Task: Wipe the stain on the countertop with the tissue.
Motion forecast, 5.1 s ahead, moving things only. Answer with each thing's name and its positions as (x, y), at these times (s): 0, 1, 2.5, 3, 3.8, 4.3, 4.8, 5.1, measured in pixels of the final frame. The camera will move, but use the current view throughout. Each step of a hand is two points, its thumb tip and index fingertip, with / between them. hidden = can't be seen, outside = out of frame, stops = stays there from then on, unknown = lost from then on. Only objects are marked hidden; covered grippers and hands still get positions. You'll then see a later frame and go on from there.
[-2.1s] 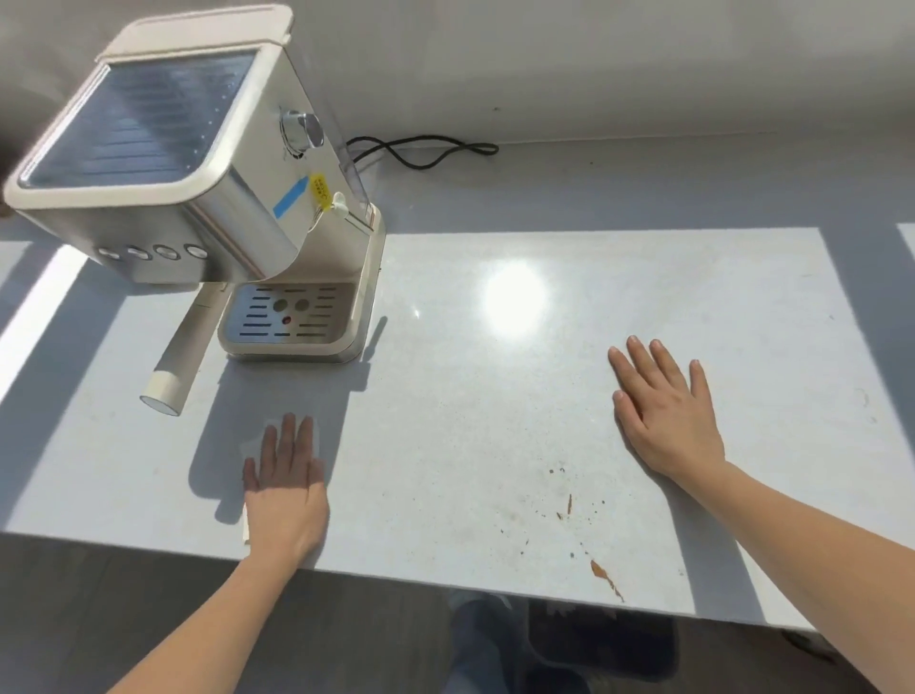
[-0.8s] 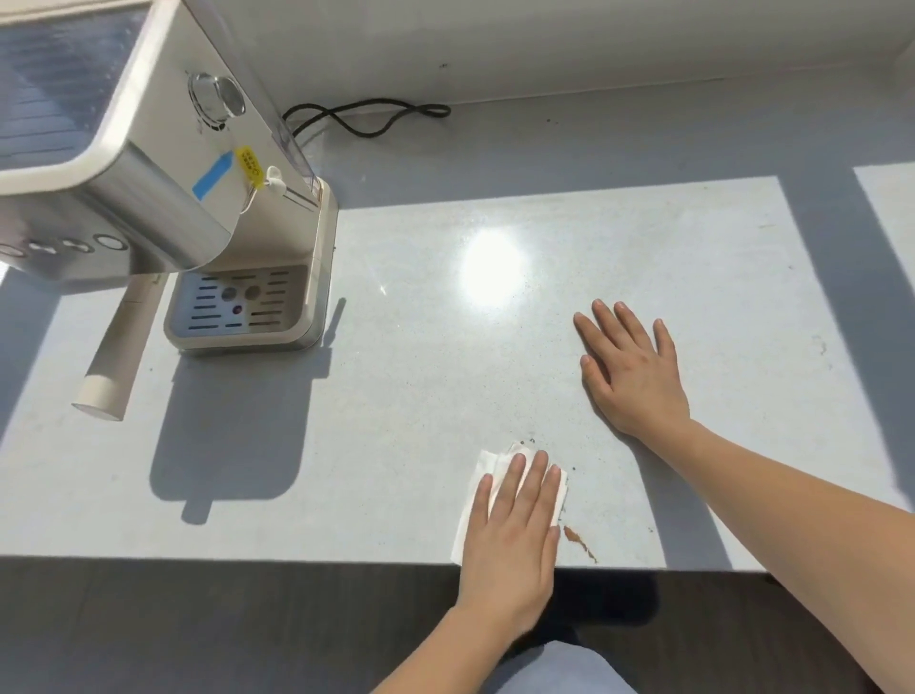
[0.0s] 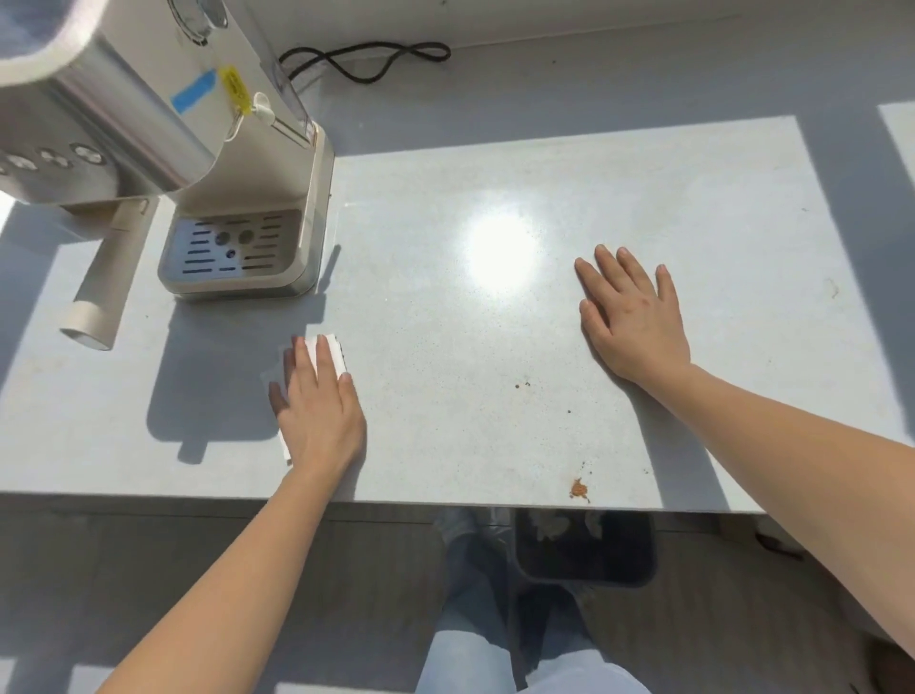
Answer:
white paper tissue: (312, 386) (394, 304) (373, 325) (396, 255) (502, 423) (494, 437) (491, 349) (465, 283)
left hand: (336, 376)/(311, 340) (424, 298)/(422, 255) (401, 322)/(399, 280) (421, 251)/(419, 212) (531, 465)/(563, 417) (533, 451)/(535, 399) (526, 357)/(529, 306) (488, 308)/(511, 270)
right hand: (591, 301)/(585, 260) (587, 303)/(583, 261) (591, 300)/(584, 259) (596, 302)/(585, 259) (595, 303)/(585, 262) (693, 318)/(694, 276) stops

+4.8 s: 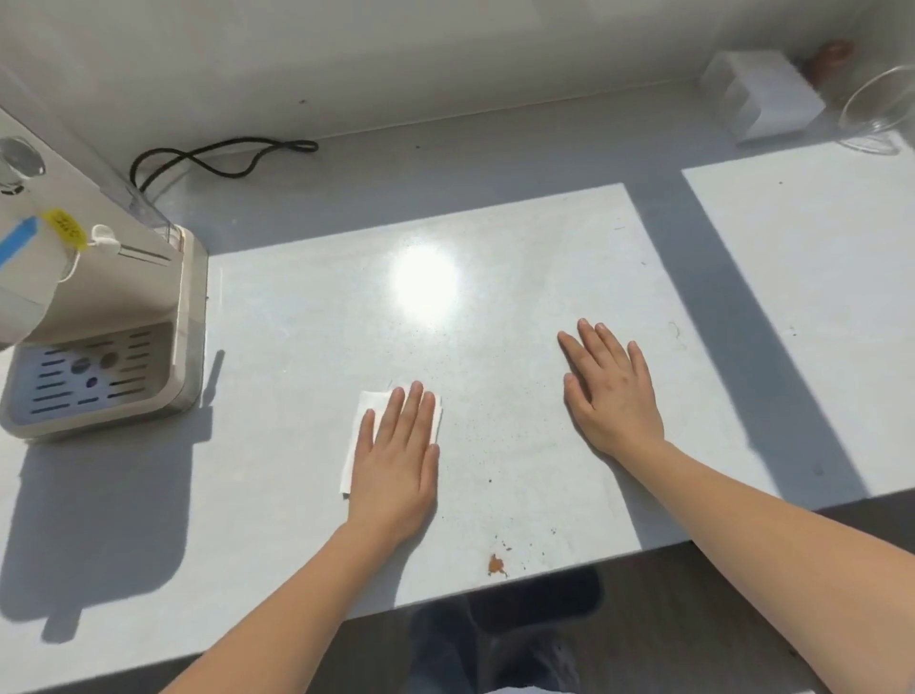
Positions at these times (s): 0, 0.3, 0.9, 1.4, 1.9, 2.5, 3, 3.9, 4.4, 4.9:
white paper tissue: (390, 441) (357, 376) (389, 262) (415, 261) (436, 268) (505, 281) (550, 349) (594, 461) (578, 321) (641, 369)
left hand: (427, 440)/(423, 387) (384, 396)/(402, 353) (417, 264)/(419, 230) (439, 268)/(447, 234) (467, 273)/(475, 236) (527, 290)/(542, 256) (571, 372)/(605, 340) (533, 418)/(546, 358) (333, 452)/(315, 410) (335, 452)/(316, 409)
right hand: (573, 373)/(565, 333) (577, 374)/(566, 334) (578, 374)/(568, 333) (577, 375)/(569, 332) (596, 360)/(620, 309) (594, 363)/(600, 323) (648, 393)/(667, 337) (642, 378)/(619, 357) (573, 310)/(567, 270) (633, 359)/(632, 310)

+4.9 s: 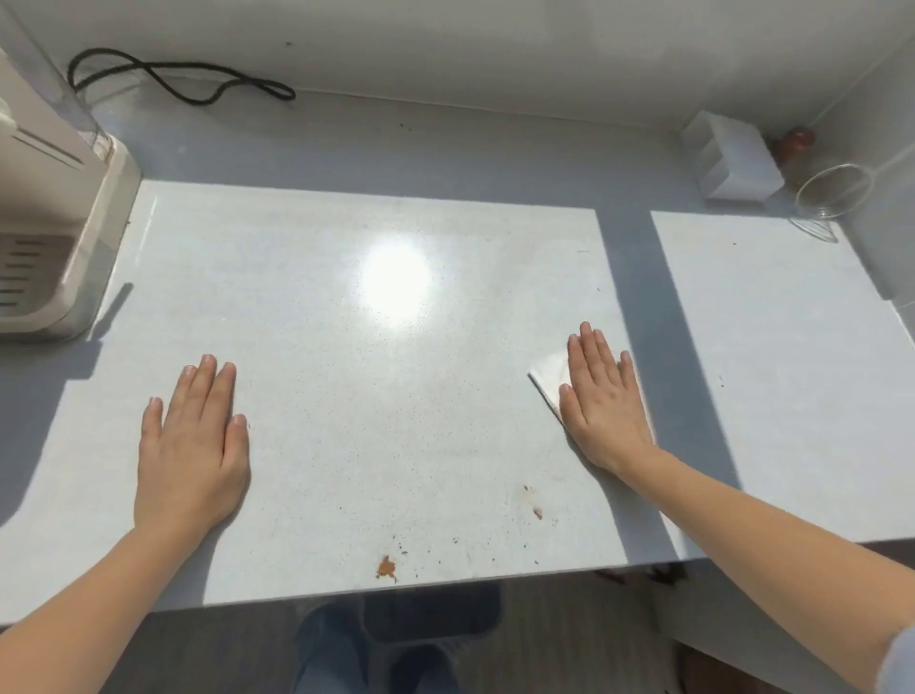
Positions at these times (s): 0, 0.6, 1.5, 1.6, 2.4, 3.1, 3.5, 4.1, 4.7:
white paper tissue: (575, 389) (541, 529) (510, 456) (591, 390) (520, 261) (412, 428) (374, 558) (311, 569) (290, 524)
left hand: (235, 418)/(225, 368) (236, 418)/(224, 368) (236, 417)/(224, 367) (234, 415)/(224, 366) (242, 415)/(224, 365) (248, 416)/(220, 363) (239, 423)/(227, 376) (128, 494)/(155, 440) (105, 491)/(121, 428)
right hand: (570, 380)/(579, 331) (541, 511)/(543, 452) (511, 446)/(526, 393) (587, 377)/(617, 343) (486, 246)/(506, 215) (377, 471)/(362, 409) (348, 610)/(316, 543) (271, 557)/(299, 477) (251, 521)/(267, 452)

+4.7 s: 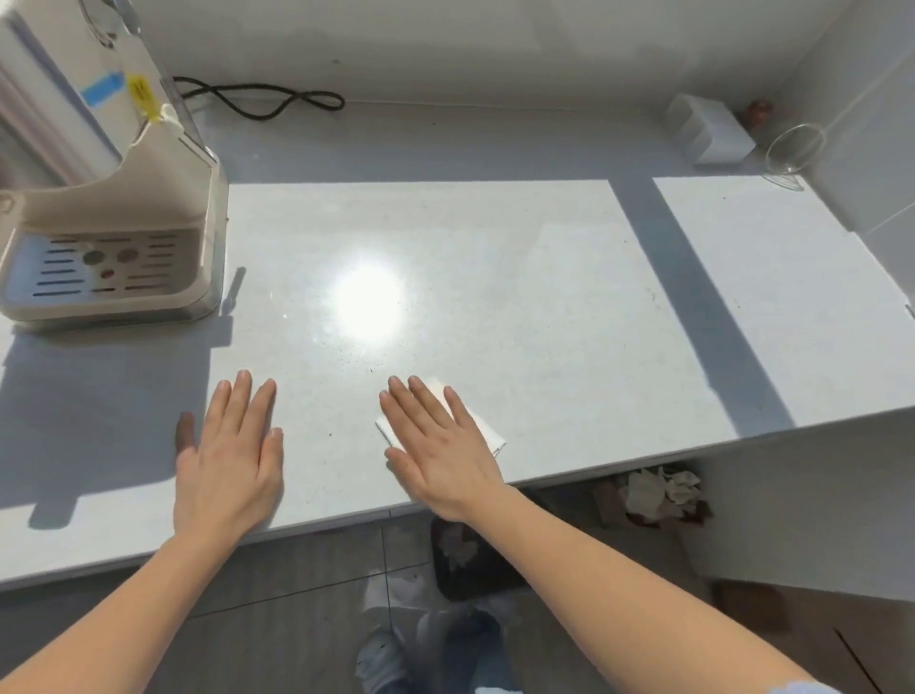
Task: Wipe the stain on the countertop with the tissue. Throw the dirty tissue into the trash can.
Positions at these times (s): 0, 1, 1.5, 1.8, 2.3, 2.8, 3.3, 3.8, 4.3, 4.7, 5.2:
white paper tissue: (440, 428) (318, 352) (426, 400) (261, 397) (311, 424) (483, 441) (650, 378) (540, 258) (508, 415) (521, 500) (501, 341)
left hand: (272, 428)/(265, 382) (259, 423)/(255, 375) (202, 456)/(195, 407) (187, 449)/(184, 397) (181, 449)/(195, 400) (336, 415)/(336, 365) (407, 387)/(394, 344) (397, 384)/(393, 342) (403, 373)/(392, 339) (411, 363)/(428, 375) (487, 342)/(496, 346)
right hand: (395, 441)/(393, 387) (273, 374)/(261, 331) (383, 396)/(398, 347) (200, 412)/(213, 357) (252, 433)/(276, 376) (433, 447)/(440, 393) (614, 359)/(626, 325) (506, 244)/(521, 217) (462, 450)/(451, 389) (491, 446)/(462, 419) (515, 260)/(479, 252)

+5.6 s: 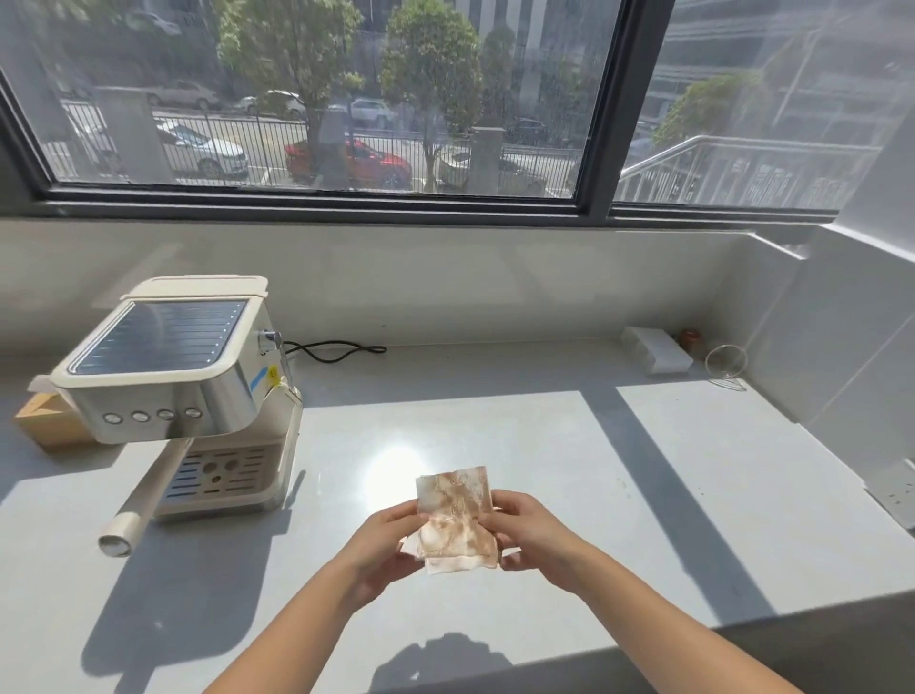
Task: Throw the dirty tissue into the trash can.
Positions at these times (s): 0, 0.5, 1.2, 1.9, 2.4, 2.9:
white paper tissue: (457, 519) (454, 508) (491, 572) (378, 662) (639, 602) outside
left hand: (431, 521)/(452, 509) (435, 500)/(427, 482) (446, 564)/(447, 560) (356, 611)/(350, 566) (379, 623)/(366, 591) outside
right hand: (474, 517)/(462, 516) (470, 503)/(480, 479) (486, 568)/(489, 562) (386, 670)/(381, 664) (636, 617)/(636, 610) (617, 677)/(622, 674)

